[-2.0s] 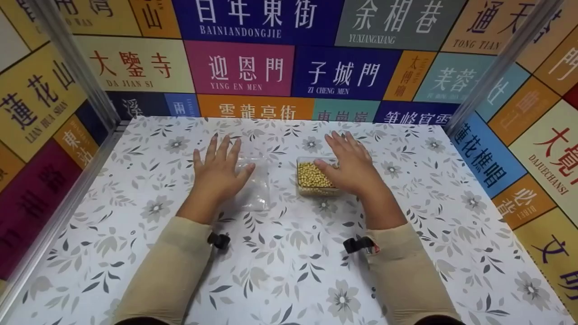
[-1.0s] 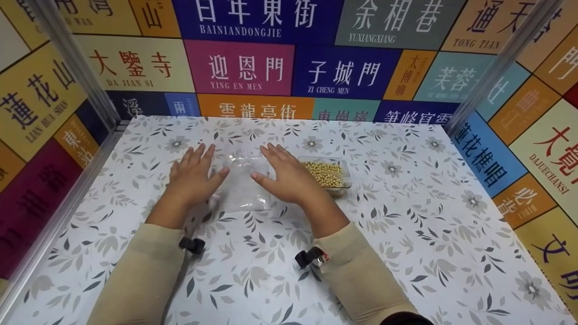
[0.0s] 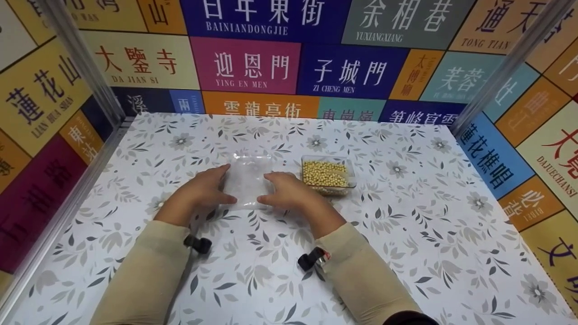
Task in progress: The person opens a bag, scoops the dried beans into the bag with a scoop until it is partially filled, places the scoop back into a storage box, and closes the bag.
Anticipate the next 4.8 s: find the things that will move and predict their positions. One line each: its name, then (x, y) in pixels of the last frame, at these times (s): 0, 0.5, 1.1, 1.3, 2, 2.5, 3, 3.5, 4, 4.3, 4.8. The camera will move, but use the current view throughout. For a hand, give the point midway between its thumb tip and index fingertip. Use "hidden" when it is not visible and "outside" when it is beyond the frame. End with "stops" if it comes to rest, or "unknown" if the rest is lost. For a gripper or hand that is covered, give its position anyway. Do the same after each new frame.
clear plastic zip bag: (247, 181) (249, 180) (246, 174) (246, 173) (259, 170) (288, 167) (298, 164) (295, 168) (298, 178) (292, 181) (290, 181)
left hand: (239, 178) (239, 177) (227, 156) (226, 154) (239, 149) (271, 145) (281, 140) (280, 139) (300, 141) (305, 135) (305, 136)
right hand: (267, 183) (270, 180) (277, 157) (279, 156) (292, 151) (320, 150) (329, 153) (325, 155) (324, 145) (321, 137) (311, 138)

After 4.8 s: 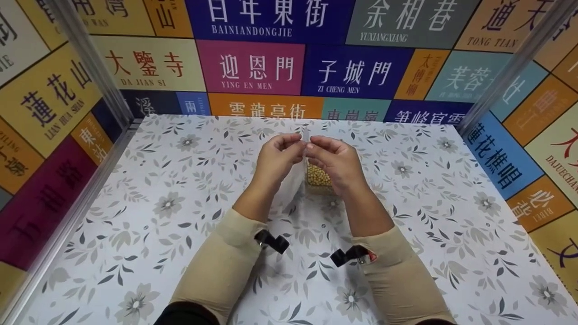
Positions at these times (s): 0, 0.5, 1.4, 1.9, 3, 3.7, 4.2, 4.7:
clear plastic zip bag: (294, 181) (295, 183) (298, 180) (303, 165) (306, 170) (310, 159) (304, 165) (304, 168)
left hand: (310, 136) (311, 140) (311, 146) (303, 144) (310, 150) (311, 143) (302, 139) (305, 143)
right hand: (315, 138) (314, 143) (317, 145) (333, 141) stops

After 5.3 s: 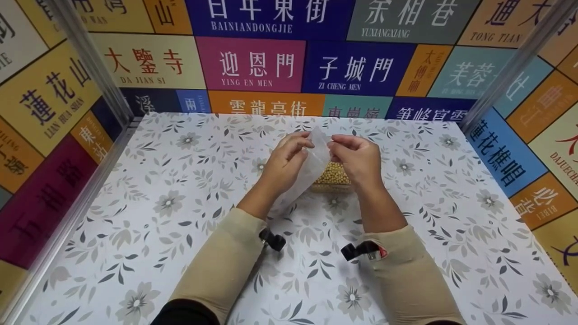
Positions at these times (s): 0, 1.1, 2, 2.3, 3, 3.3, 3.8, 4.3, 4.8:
right hand: (336, 137) (366, 147) (360, 171) (361, 171) (364, 168) (364, 167) (366, 166) stops

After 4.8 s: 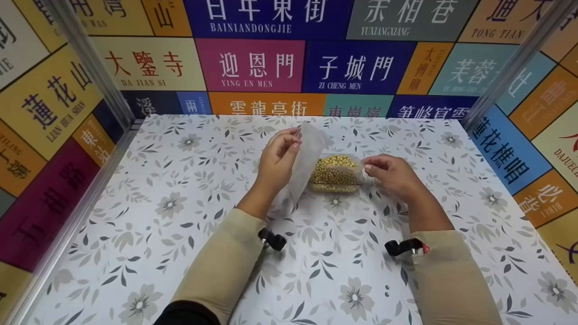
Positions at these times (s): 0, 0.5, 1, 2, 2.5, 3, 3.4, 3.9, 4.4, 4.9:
translucent plastic scoop: (341, 167) (343, 162) (343, 155) (331, 125) (321, 128) (322, 124) (348, 123) (359, 144) (357, 157) (355, 160)
left hand: (305, 140) (303, 140) (301, 138) (298, 136) (298, 136) (295, 134) stops
right hand: (369, 161) (371, 156) (373, 151) (361, 117) (350, 110) (351, 110) (376, 117) (386, 138) (381, 148) (375, 149)

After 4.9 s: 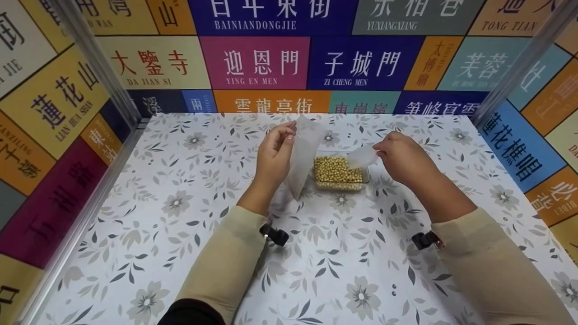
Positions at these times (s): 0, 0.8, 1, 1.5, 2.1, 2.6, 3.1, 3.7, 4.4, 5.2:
translucent plastic scoop: (361, 158) (353, 163) (350, 166) (348, 166) (349, 166) (348, 167) (347, 167) (344, 166) (349, 156) (353, 123)
right hand: (382, 147) (370, 155) (368, 157) (364, 158) (366, 159) (366, 159) (370, 161) (372, 161) (377, 156) (382, 122)

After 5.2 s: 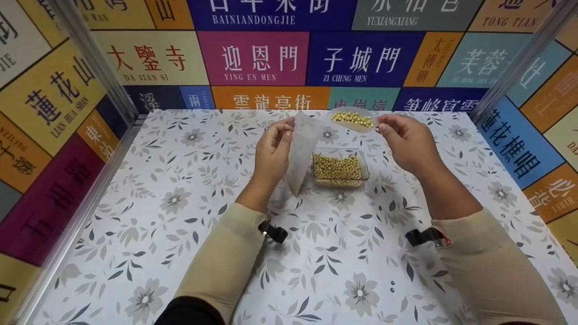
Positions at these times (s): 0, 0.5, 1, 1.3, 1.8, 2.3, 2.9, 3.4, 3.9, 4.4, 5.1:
translucent plastic scoop: (353, 119) (332, 118) (328, 114) (335, 110) (357, 122) (360, 147) (358, 162) (355, 167) (353, 168) (348, 170) (345, 169)
right hand: (382, 119) (363, 108) (356, 100) (365, 101) (388, 116) (388, 139) (384, 152) (376, 157) (372, 161) (367, 166) (362, 167)

